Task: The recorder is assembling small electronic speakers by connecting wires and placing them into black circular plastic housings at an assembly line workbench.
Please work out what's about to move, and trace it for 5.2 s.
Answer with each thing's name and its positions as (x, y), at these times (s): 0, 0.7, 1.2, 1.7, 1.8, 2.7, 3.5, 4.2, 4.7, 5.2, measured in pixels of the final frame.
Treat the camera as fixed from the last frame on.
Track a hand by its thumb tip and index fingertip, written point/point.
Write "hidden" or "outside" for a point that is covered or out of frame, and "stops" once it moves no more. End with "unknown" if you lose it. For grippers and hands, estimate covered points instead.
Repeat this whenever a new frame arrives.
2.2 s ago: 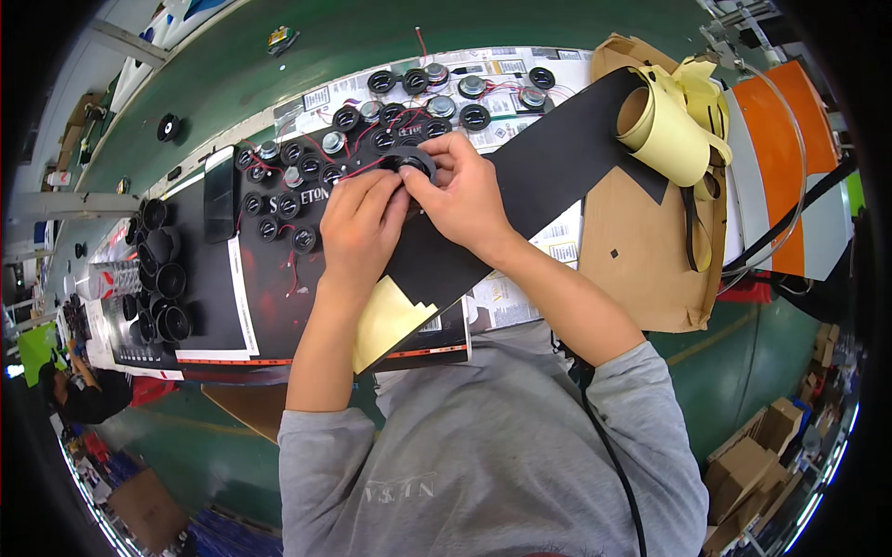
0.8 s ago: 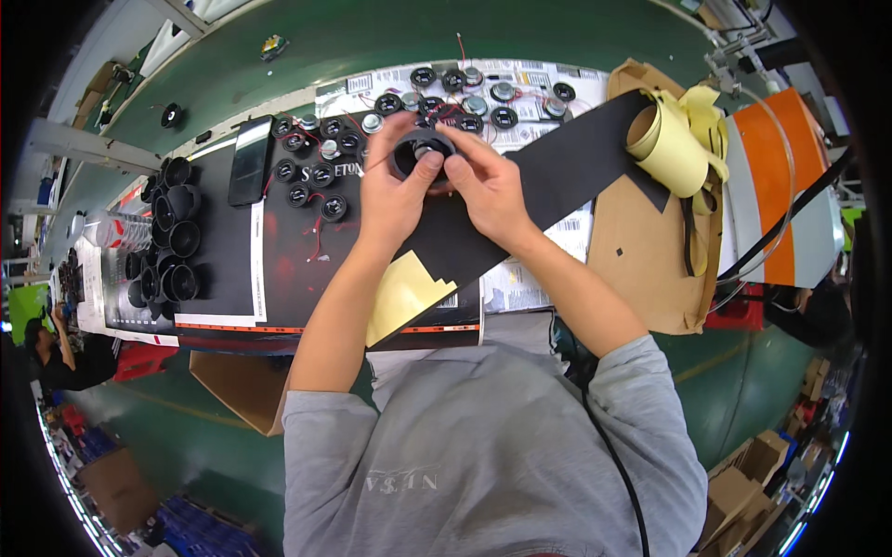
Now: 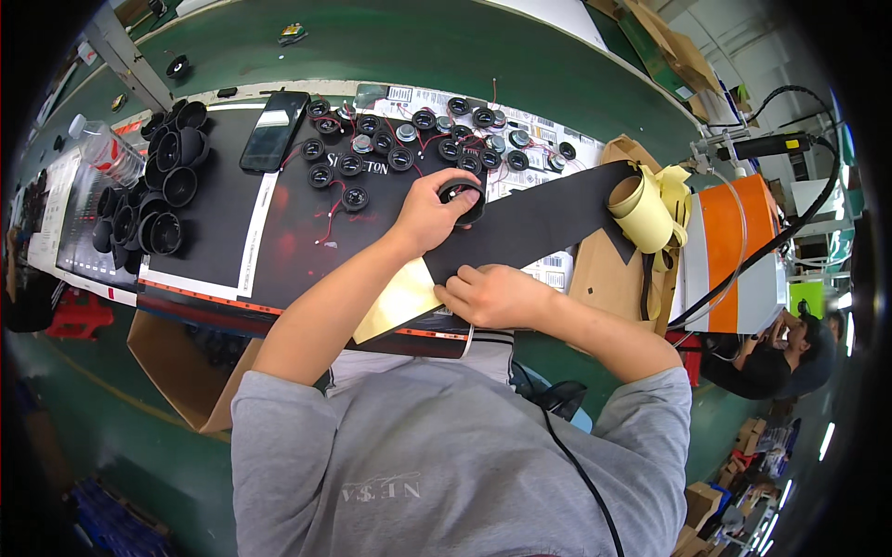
black round plastic housing with speaker: (461, 199) (467, 193) (472, 186) (551, 149) (508, 99) (407, 16) stops
black round plastic housing: hidden hidden hidden hidden hidden hidden (155, 222) (437, 155) (450, 180) (452, 181)
small speaker with red wire: (354, 199) (354, 199) (354, 199) (354, 199) (354, 199) (342, 200) (407, 241) (485, 156) (457, 176) (454, 173)
left hand: (477, 192)/(479, 184) (469, 190)/(482, 174) (458, 188)/(470, 170) (451, 168)/(458, 148) (447, 102)/(444, 87) (339, 210)/(341, 190) (174, 247)/(165, 219) (407, 137)/(438, 133) (428, 166)/(454, 153) (432, 165)/(455, 156)
right hand: (468, 303)/(445, 288) (480, 227)/(482, 224) (471, 193)/(484, 185) (497, 157)/(500, 172) (500, 155)/(501, 172) (461, 195)/(468, 192) (411, 251)/(407, 232) (484, 170)/(480, 148) (455, 191)/(468, 174) (457, 189)/(465, 175)

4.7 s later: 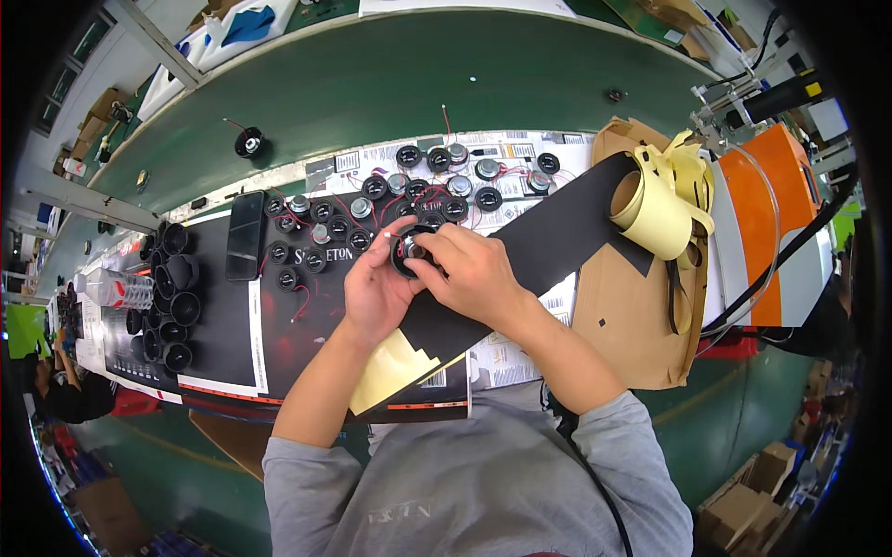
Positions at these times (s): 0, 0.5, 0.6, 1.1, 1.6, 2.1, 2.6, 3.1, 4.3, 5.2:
black round plastic housing: (411, 251) (416, 249) (416, 249) (414, 248) (424, 248) (422, 233) (417, 249) (376, 257) (415, 267) (311, 149)
small speaker with red wire: (414, 248) (412, 244) (412, 245) (413, 245) (420, 246) (408, 242) (397, 239) (385, 236) (434, 241) (308, 147)
left hand: (382, 246)/(411, 217) (386, 243)/(414, 219) (386, 244)/(413, 218) (381, 242)/(411, 218) (386, 240)/(408, 214) (410, 247)/(412, 225) (405, 254)/(408, 235) (387, 229)/(378, 202) (428, 264)/(433, 213) (310, 146)/(303, 129)
right hand: (417, 263)/(425, 244) (419, 260)/(424, 243) (419, 260)/(424, 243) (416, 260)/(423, 248) (421, 236)/(432, 211) (415, 240)/(421, 220) (413, 260)/(422, 225) (405, 262)/(404, 221) (443, 252)/(446, 249) (445, 218)/(449, 213)

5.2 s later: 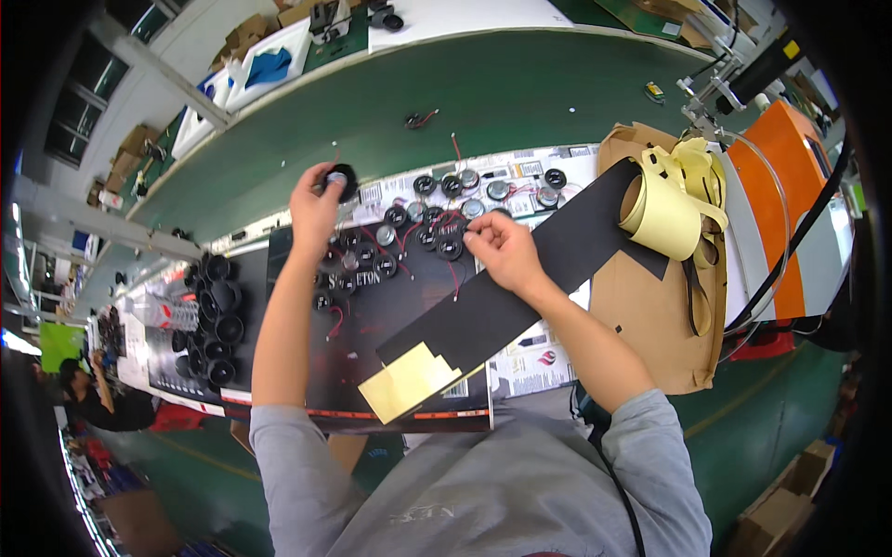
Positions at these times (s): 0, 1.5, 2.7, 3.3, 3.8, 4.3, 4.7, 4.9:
black round plastic housing: (339, 182) (230, 226) stops
black round plastic housing: hidden hidden hidden (398, 264) (442, 268) (442, 271) (449, 271) (461, 239)
small speaker with red wire: (415, 121) (456, 261) (445, 287) (454, 252) (438, 265) (440, 269) (443, 264) (461, 238)
left hand: (339, 179)/(332, 163) (445, 247)/(455, 241) (248, 347)/(231, 334) (374, 271)/(393, 253) (409, 253)/(438, 238) (412, 253)/(439, 240) (403, 246)/(426, 228) (441, 271)/(436, 255)
right hand: (466, 239)/(470, 234) (459, 253)/(468, 257) (448, 302)/(436, 288) (457, 272)/(451, 247) (449, 280)/(445, 266) (445, 280)/(442, 268) (440, 268)/(444, 241) (457, 241)/(468, 227)

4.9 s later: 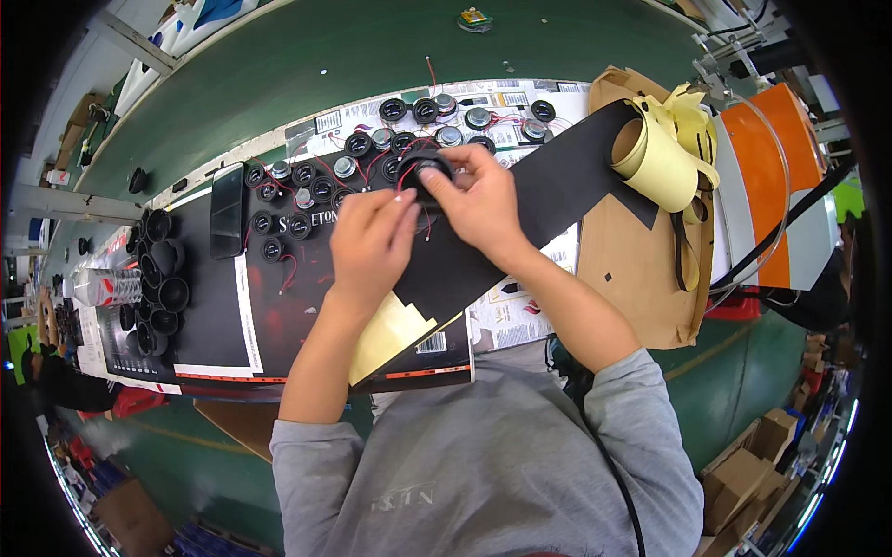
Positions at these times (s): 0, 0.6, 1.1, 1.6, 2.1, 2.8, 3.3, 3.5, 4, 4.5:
black round plastic housing: (424, 175) (410, 206) (398, 205) (318, 126) (153, 171) stops
black round plastic housing: hidden hidden hidden hidden hidden (228, 273) (226, 266) (230, 260) (255, 278) (298, 269)
small speaker with red wire: (425, 173) (412, 175) (401, 177) (302, 127) (300, 87) stops
small speaker with red wire: (272, 249) (272, 249) (272, 249) (272, 249) (272, 249) (272, 249) (272, 262) (322, 286) (340, 268) (370, 262)
left hand: (406, 208)/(402, 189) (400, 214)/(401, 191) (395, 202)/(382, 182) (315, 116)/(310, 103) (300, 72)/(282, 53) (233, 266)/(220, 245) (229, 259)/(221, 243) (232, 252)/(227, 239) (234, 258)/(260, 241) (280, 239)/(317, 242)
right hand: (426, 174)/(437, 158) (408, 221)/(419, 185) (408, 203)/(411, 173) (408, 215)/(411, 196) (411, 224)/(413, 220) (377, 237)/(376, 229) (269, 271)/(270, 252) (329, 288)/(319, 269) (355, 273)/(349, 256) (371, 267)/(372, 247)

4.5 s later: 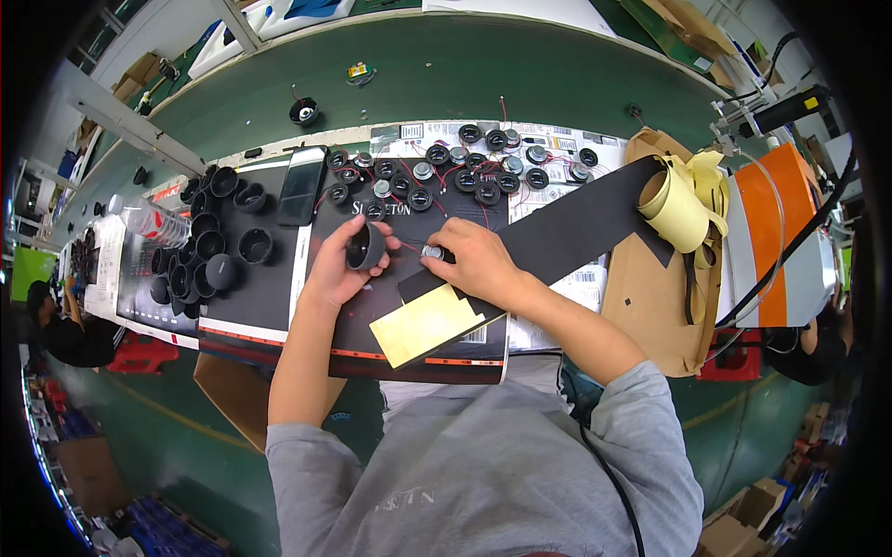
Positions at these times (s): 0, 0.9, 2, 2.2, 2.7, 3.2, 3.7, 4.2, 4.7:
black round plastic housing: (365, 248) (435, 211) (448, 216) (446, 214) (463, 197) (453, 199) (455, 207) (420, 192) (458, 232)
small speaker with red wire: (433, 253) (457, 204) (448, 209) (448, 208) (465, 194) (452, 193) (439, 191) (424, 189) hidden
left hand: (356, 217)/(387, 228) (406, 189)/(452, 187) (423, 192)/(461, 197) (421, 191)/(457, 197) (420, 183)/(432, 180) (444, 218)/(446, 194) (447, 224)/(453, 203) (421, 174)/(435, 160) (473, 223)/(476, 212)
right hand: (430, 261)/(433, 244) (460, 225)/(466, 202) (447, 226)/(455, 209) (445, 228)/(450, 213) (462, 194)/(471, 185) (453, 218)/(462, 188) (453, 227)/(463, 197) (455, 222)/(458, 192) (495, 313)/(470, 299)

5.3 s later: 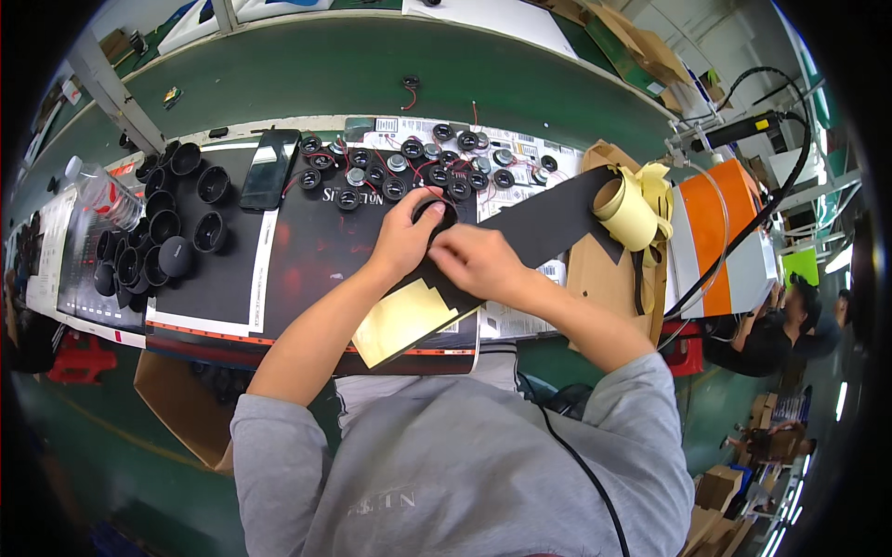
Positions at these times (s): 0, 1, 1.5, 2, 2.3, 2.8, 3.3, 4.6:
black round plastic housing: (433, 216) (321, 91) (270, 93) stops
black round plastic housing: hidden hidden hidden hidden hidden (371, 192) (433, 206) (460, 192)
small speaker with red wire: hidden (319, 91) (270, 95) (270, 95) (270, 95) (270, 95) hidden hidden
small speaker with red wire: (411, 85) (411, 85) (401, 53) (449, 223) (445, 242) (486, 194) (482, 188) (489, 178)
left hand: (438, 206)/(439, 195) (319, 89)/(311, 81) (353, 77)/(346, 67) (409, 223)/(412, 227) (198, 225)/(190, 198) (375, 190)/(379, 173) (409, 189)/(431, 179) (423, 194)/(427, 181)
right hand: (434, 256)/(438, 247) (439, 220)/(441, 220) (439, 218)/(442, 219) (435, 246)/(437, 227) (426, 251)/(426, 235) (456, 199)/(449, 196) (449, 219)/(457, 199) (462, 187)/(467, 184)

